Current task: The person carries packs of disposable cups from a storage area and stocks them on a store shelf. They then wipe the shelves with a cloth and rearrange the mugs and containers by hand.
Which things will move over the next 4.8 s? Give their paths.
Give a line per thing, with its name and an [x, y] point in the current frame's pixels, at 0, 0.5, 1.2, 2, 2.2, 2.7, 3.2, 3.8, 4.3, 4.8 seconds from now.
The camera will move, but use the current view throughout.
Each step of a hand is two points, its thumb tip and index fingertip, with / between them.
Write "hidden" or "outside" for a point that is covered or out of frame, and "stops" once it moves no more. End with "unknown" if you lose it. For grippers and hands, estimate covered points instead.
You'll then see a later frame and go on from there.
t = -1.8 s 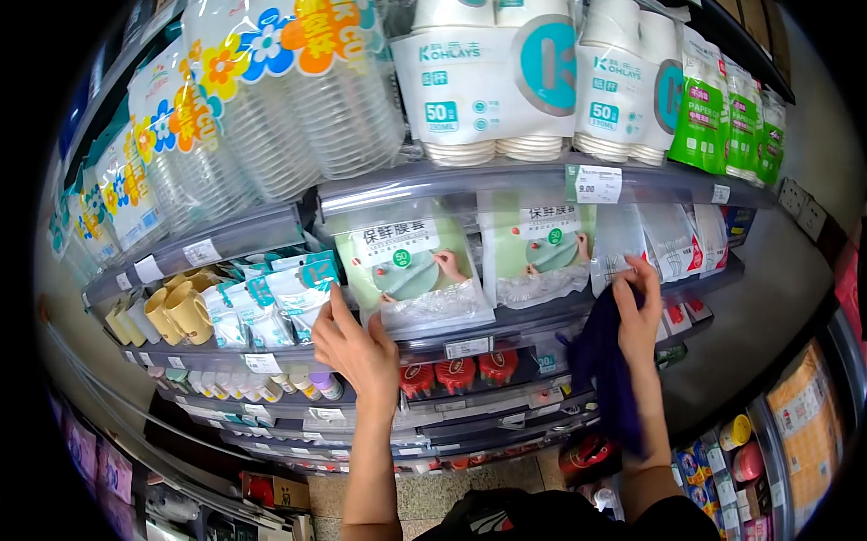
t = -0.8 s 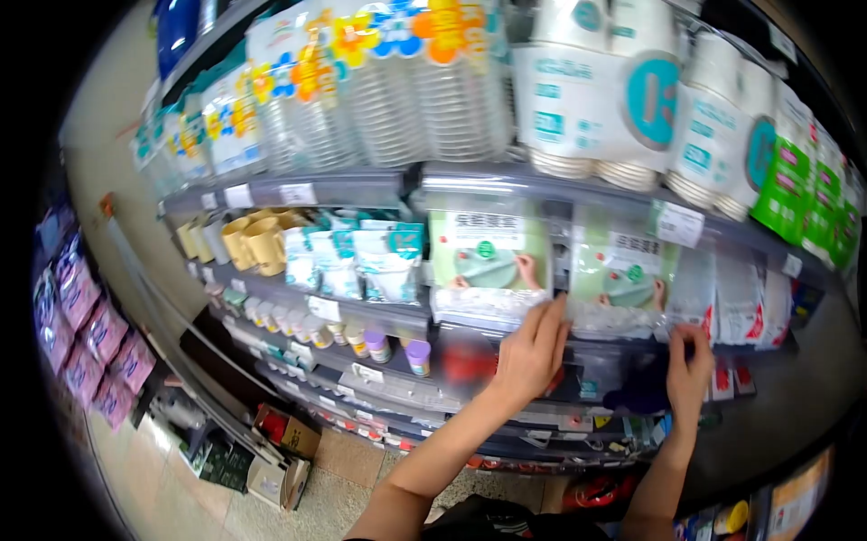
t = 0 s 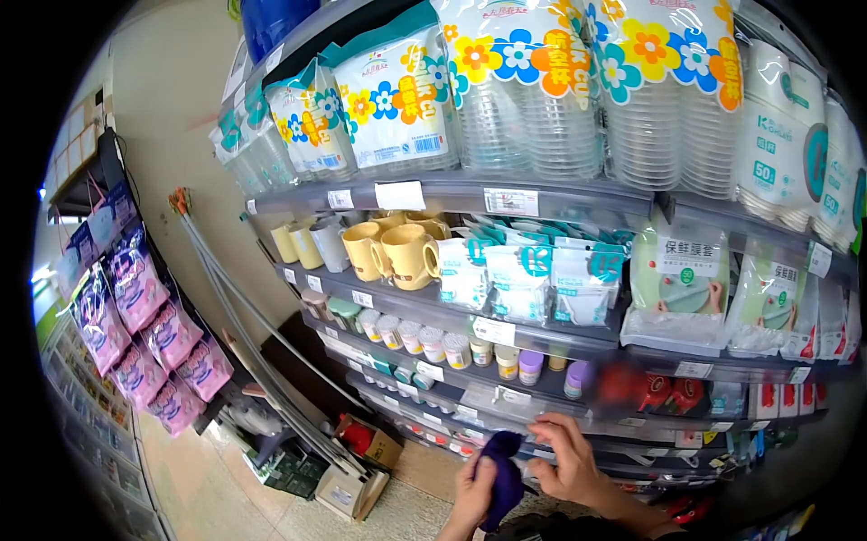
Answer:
purple cloth: [503, 476] [409, 414] [433, 332] [394, 319] stops
small white and teal packet: [463, 273] [463, 273] [463, 273] [445, 274] [455, 275] [466, 283] [486, 290] [460, 281] [469, 277] [469, 277]
left hand: [485, 457]/[493, 447] [398, 381]/[391, 374] [444, 303]/[436, 279] [441, 300]/[434, 278] [442, 303]/[436, 284] [444, 303]/[437, 290] [444, 300]/[436, 291] [444, 295]/[433, 276] [447, 297]/[439, 283] [448, 297]/[439, 287]
right hand: [528, 456]/[535, 429] [503, 383]/[505, 379] [468, 296]/[463, 280] [439, 247]/[444, 245] [446, 248]/[453, 243] [460, 230]/[474, 221] [484, 232]/[497, 221] [458, 237]/[467, 236] [473, 233]/[486, 219] [486, 231]/[497, 224]

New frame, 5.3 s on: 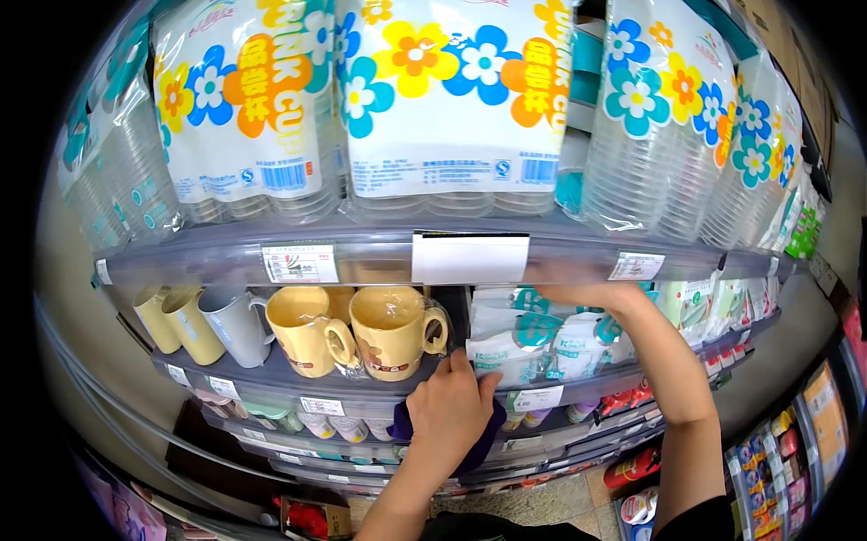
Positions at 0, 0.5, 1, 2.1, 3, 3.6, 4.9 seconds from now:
purple cloth: [477, 436] [491, 429] [509, 431] [525, 443] [564, 463] [574, 408] [147, 380]
left hand: [495, 377]/[458, 362] [493, 355]/[461, 357] [500, 365]/[455, 316] [521, 385]/[507, 324] [565, 451]/[547, 409] [434, 433]/[427, 403] [193, 486]/[176, 466]
right hand: [516, 280]/[509, 268] [582, 328]/[586, 315] [633, 333]/[656, 310] [622, 352]/[650, 316] [545, 481]/[566, 435] [562, 416]/[587, 393] [157, 394]/[150, 371]

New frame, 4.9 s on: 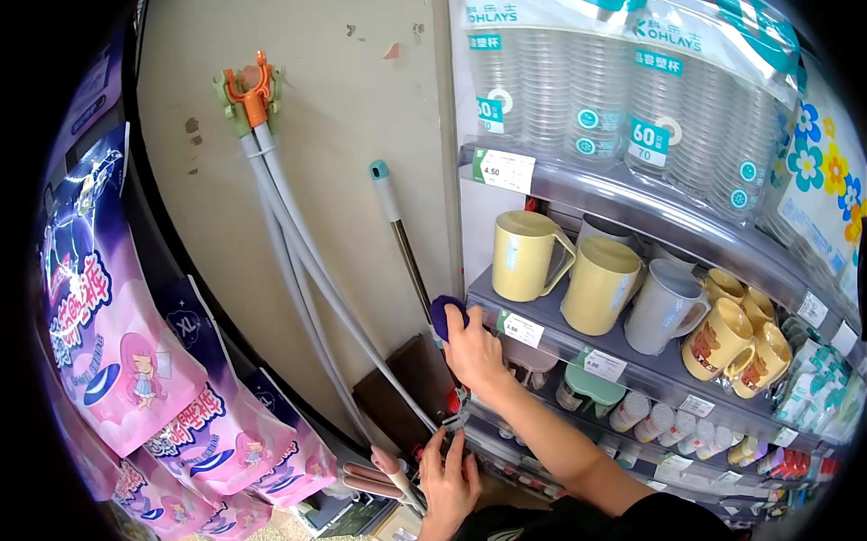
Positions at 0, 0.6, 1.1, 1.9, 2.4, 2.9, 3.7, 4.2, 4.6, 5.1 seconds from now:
purple cloth: [446, 315] [602, 426] [714, 423] [723, 406] [647, 443] [647, 432] [649, 428] [650, 425] [647, 421] [643, 422]
left hand: [467, 457]/[461, 433] [597, 423]/[594, 402] [736, 351]/[748, 324] [739, 350]/[746, 334] [667, 386]/[670, 367] [665, 381]/[665, 369] [663, 380]/[665, 369] [663, 380]/[665, 369] [662, 382]/[663, 370] [654, 381]/[657, 362]
right hand: [454, 336]/[459, 307] [599, 457]/[606, 411] [786, 372]/[791, 360] [791, 341]/[789, 329] [778, 304]/[778, 292] [749, 283]/[750, 267] [738, 283]/[737, 264] [754, 284]/[754, 266] [761, 286]/[761, 266] [716, 294]/[712, 261]

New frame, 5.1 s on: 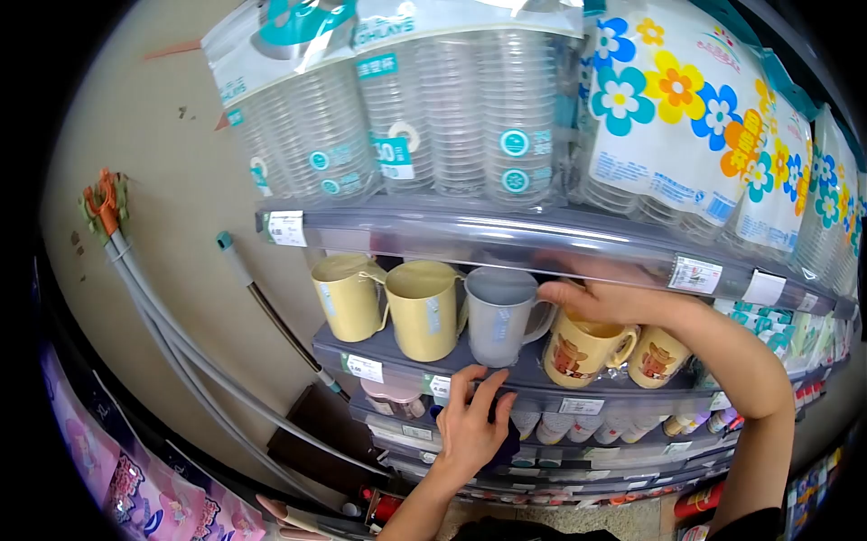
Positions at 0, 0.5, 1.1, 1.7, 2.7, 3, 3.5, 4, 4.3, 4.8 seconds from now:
purple cloth: [504, 441] [399, 442] [367, 434] [372, 417] [489, 353] [504, 346] [418, 330] [458, 365] [496, 342] [404, 387]
left hand: [508, 396]/[501, 377] [385, 397]/[365, 380] [348, 385]/[319, 363] [352, 361]/[318, 337] [457, 248]/[453, 234] [495, 287]/[501, 262] [494, 290]/[506, 268] [494, 290]/[508, 265] [492, 290]/[509, 269] [484, 266]/[493, 246]
right hand: [545, 293]/[540, 255] [338, 304]/[348, 260] [331, 312]/[326, 259] [401, 323]/[386, 266] [492, 375]/[505, 348] [503, 359]/[503, 337] [385, 352]/[373, 330] [463, 402]/[444, 372] [494, 378]/[474, 351] [417, 418]/[389, 403]

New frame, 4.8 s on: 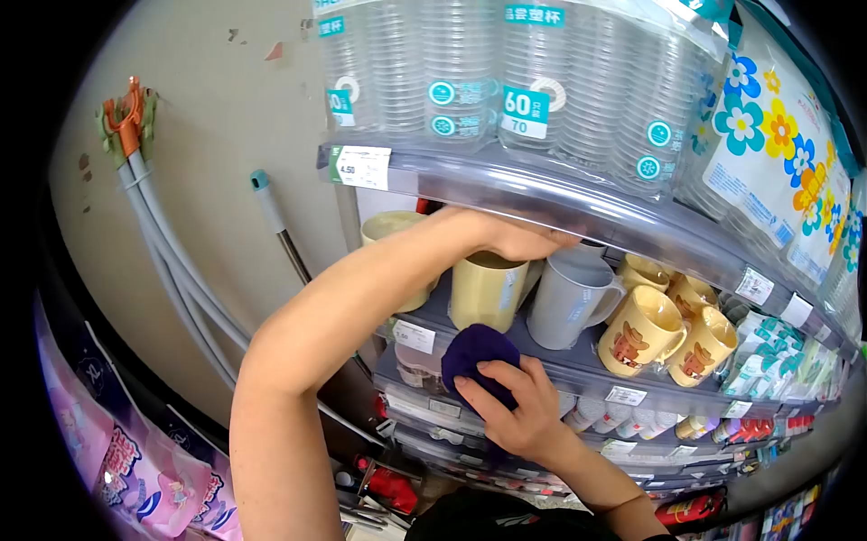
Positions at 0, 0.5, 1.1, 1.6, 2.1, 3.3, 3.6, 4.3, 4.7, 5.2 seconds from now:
purple cloth: [478, 361] [378, 278] [498, 365] [696, 483] [683, 459] [370, 425] [404, 494] [451, 447] [551, 408] [497, 436]
left hand: [581, 243]/[579, 225] [418, 202]/[427, 213] [433, 227]/[424, 207] [504, 369]/[501, 310] outside/[546, 530] [401, 522]/[374, 497] [382, 463]/[381, 456] [429, 403]/[417, 389] [497, 405]/[487, 363] [482, 395]/[483, 346]
right hand: [485, 397]/[464, 379] [373, 326]/[362, 303] [497, 407]/[496, 387] [708, 474]/[718, 462] [680, 458]/[699, 449] [380, 413]/[371, 396] [402, 488]/[389, 461] [468, 447]/[471, 417] [551, 408]/[564, 383] [488, 375]/[499, 361]

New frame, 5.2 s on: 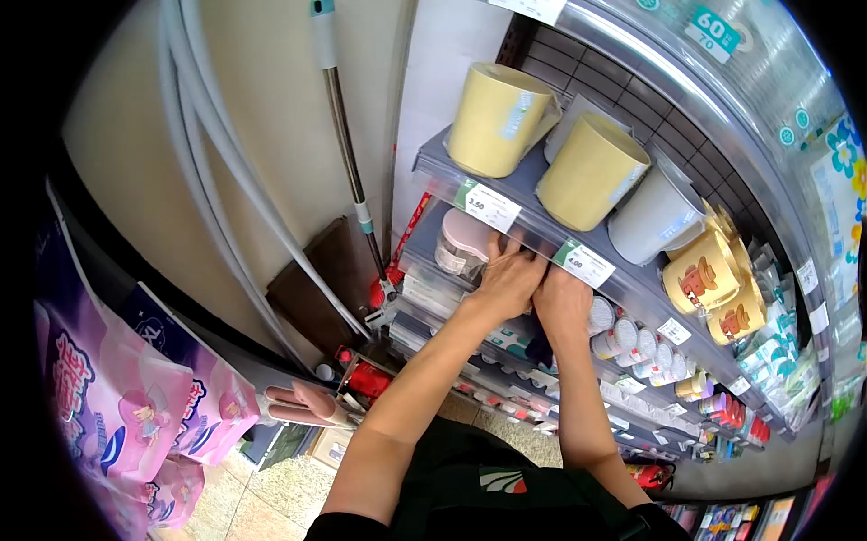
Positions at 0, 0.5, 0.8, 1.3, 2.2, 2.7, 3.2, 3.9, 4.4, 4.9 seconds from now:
purple cloth: [539, 346] [515, 327] [461, 293] [494, 315] [548, 416] [554, 387] [541, 362] [585, 391] [744, 290] [748, 293]
pink-lidded container: [465, 242] [472, 243] [505, 252] [471, 248] stops
left hand: [528, 297]/[543, 242] [479, 271]/[451, 213] [456, 255]/[446, 232] [467, 267]/[448, 204] [542, 328]/[544, 278] [583, 346]/[586, 331] [584, 327]/[604, 305] [623, 349]/[623, 340] [642, 378]/[654, 326] [599, 331]/[616, 314]
right hand: [545, 275]/[557, 262] [504, 248]/[518, 235] [432, 225]/[442, 210] [522, 285]/[504, 275] [571, 394]/[555, 391] [642, 374]/[650, 360] [626, 348]/[631, 326] [595, 410]/[601, 367] [787, 298]/[783, 277] [714, 380]/[729, 367]

